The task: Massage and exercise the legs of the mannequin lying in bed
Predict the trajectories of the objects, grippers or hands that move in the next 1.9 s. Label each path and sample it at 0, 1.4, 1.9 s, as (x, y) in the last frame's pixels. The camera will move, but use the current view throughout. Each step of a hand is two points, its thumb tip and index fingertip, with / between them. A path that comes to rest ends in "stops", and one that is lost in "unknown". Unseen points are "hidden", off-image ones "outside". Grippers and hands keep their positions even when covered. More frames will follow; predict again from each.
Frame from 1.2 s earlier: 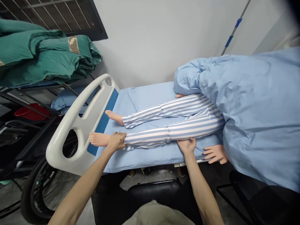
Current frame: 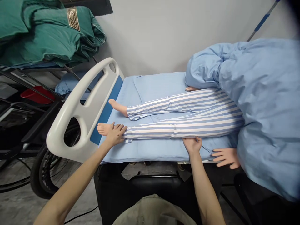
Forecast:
left hand: (122, 137)/(127, 129) (124, 135)/(125, 130) (130, 127)/(131, 125)
right hand: (196, 137)/(193, 131) (168, 154)/(171, 149) (142, 158)/(143, 152)

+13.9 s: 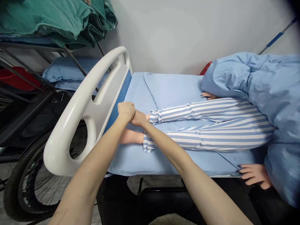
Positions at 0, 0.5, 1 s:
left hand: (137, 109)/(133, 108) (123, 114)/(123, 117) (121, 128)/(120, 127)

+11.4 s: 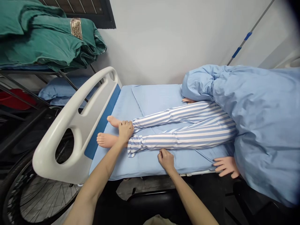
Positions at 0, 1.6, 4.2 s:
mannequin leg in striped pajamas: (173, 140) (174, 140) (165, 138)
left hand: (134, 127)/(132, 124) (125, 144)/(130, 138) (140, 115)/(138, 118)
right hand: (162, 153)/(161, 154) (162, 153)/(161, 154) (140, 108)/(143, 111)

